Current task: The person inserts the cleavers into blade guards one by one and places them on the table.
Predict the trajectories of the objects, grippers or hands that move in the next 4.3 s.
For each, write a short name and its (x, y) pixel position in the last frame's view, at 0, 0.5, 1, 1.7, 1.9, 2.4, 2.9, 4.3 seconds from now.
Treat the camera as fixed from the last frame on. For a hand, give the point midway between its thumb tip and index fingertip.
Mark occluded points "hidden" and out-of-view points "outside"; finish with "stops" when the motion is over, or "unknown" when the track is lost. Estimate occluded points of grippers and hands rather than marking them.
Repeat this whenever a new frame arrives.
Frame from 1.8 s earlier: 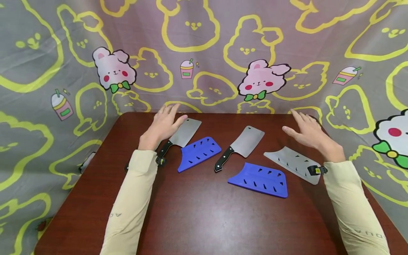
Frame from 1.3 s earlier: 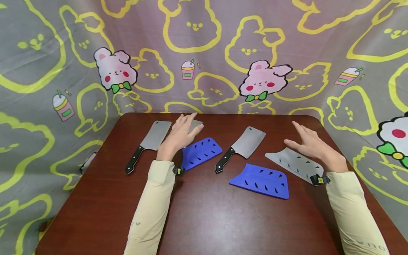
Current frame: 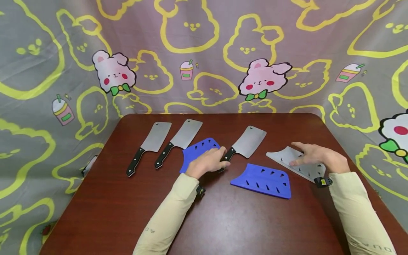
steel cleaver with black handle: (245, 145) (246, 145) (245, 146) (234, 147) (228, 142) (227, 133) (226, 131) (217, 125)
translucent white blade guard: (298, 164) (298, 164) (295, 159) (285, 151) (281, 146) (276, 138) (277, 132) (280, 130)
left hand: (227, 161) (228, 163) (226, 162) (212, 155) (205, 151) (205, 143) (205, 141) (188, 138)
right hand: (290, 154) (299, 162) (300, 158) (293, 151) (289, 146) (286, 135) (290, 126) (298, 114)

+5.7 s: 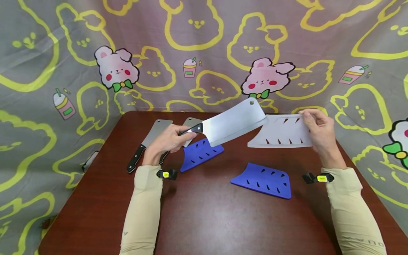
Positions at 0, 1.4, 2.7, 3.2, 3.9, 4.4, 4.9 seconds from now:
steel cleaver with black handle: (221, 127) (224, 144) (245, 149) (243, 151) (253, 142) (256, 139) (261, 138)
translucent white blade guard: (284, 132) (286, 136) (264, 146) (258, 151) (267, 142) (267, 138) (271, 136)
left hand: (192, 139) (197, 150) (215, 152) (217, 152) (227, 142) (234, 138) (239, 140)
right hand: (302, 113) (303, 116) (278, 124) (271, 130) (282, 122) (282, 126) (286, 127)

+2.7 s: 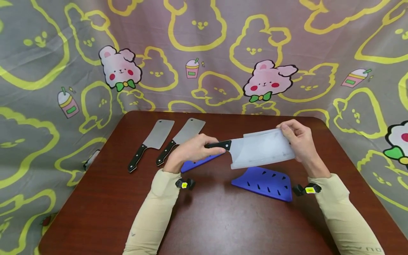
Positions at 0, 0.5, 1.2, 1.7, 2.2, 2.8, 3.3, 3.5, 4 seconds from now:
steel cleaver with black handle: (247, 151) (245, 152) (253, 143) (257, 140) (262, 139) (269, 143) (272, 147) stops
translucent white blade guard: (266, 148) (259, 152) (265, 141) (265, 139) (270, 137) (276, 140) stops
left hand: (216, 152) (219, 153) (228, 144) (236, 140) (240, 142) (250, 148) (258, 144) (258, 144) (246, 145)
right hand: (281, 126) (273, 132) (285, 124) (284, 128) (288, 129) (289, 134) (290, 131) (285, 131) (268, 133)

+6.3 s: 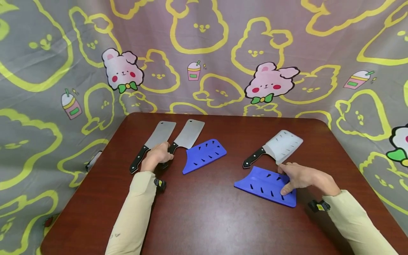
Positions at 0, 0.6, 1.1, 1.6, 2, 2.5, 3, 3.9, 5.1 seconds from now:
steel cleaver with black handle: (186, 137) (185, 134) (199, 124) (205, 117) (208, 119) (209, 122) (212, 125) (216, 137) (217, 154)
blue blade guard: (268, 186) (267, 178) (267, 150) (270, 135) (279, 129) (283, 125) (283, 127) (290, 131) (285, 139)
left hand: (170, 152) (167, 146) (183, 137) (184, 131) (180, 133) (179, 135) (179, 140) (184, 152) (190, 165)
right hand: (279, 185) (281, 172) (278, 141) (287, 125) (299, 113) (305, 108) (305, 108) (310, 110) (303, 115)

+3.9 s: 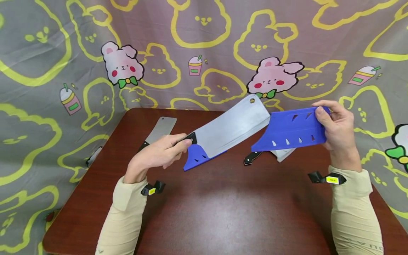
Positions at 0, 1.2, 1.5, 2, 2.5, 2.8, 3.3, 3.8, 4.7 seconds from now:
steel cleaver with black handle: (217, 134) (219, 152) (221, 157) (225, 152) (223, 154) (230, 155) (232, 155) (237, 157) (235, 161)
blue blade guard: (294, 129) (288, 137) (281, 144) (282, 140) (280, 141) (268, 147) (261, 148) (253, 154) (249, 158)
left hand: (186, 149) (191, 162) (191, 163) (192, 157) (197, 158) (201, 161) (203, 160) (208, 163) (205, 166)
right hand: (315, 107) (308, 113) (295, 118) (303, 113) (300, 116) (286, 121) (278, 123) (269, 127) (260, 140)

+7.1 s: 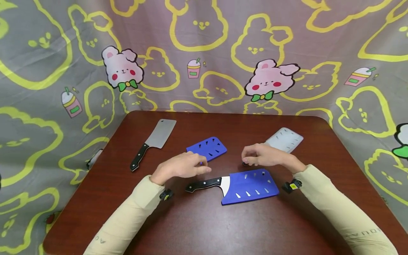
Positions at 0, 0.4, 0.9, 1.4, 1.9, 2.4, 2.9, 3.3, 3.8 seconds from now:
steel cleaver with black handle: (157, 138) (157, 138) (157, 138) (157, 138) (160, 138) (159, 138) (159, 138) (160, 137) (171, 137)
blue blade guard: (207, 149) (207, 149) (207, 149) (205, 153) (204, 153) (203, 155) (206, 156) (209, 150) (219, 145)
left hand: (208, 172) (199, 161) (176, 152) (159, 149) (150, 147) (145, 149) (145, 151) (148, 152) (153, 147)
right hand: (243, 162) (231, 155) (222, 150) (215, 144) (210, 145) (209, 148) (213, 152) (218, 147) (226, 135)

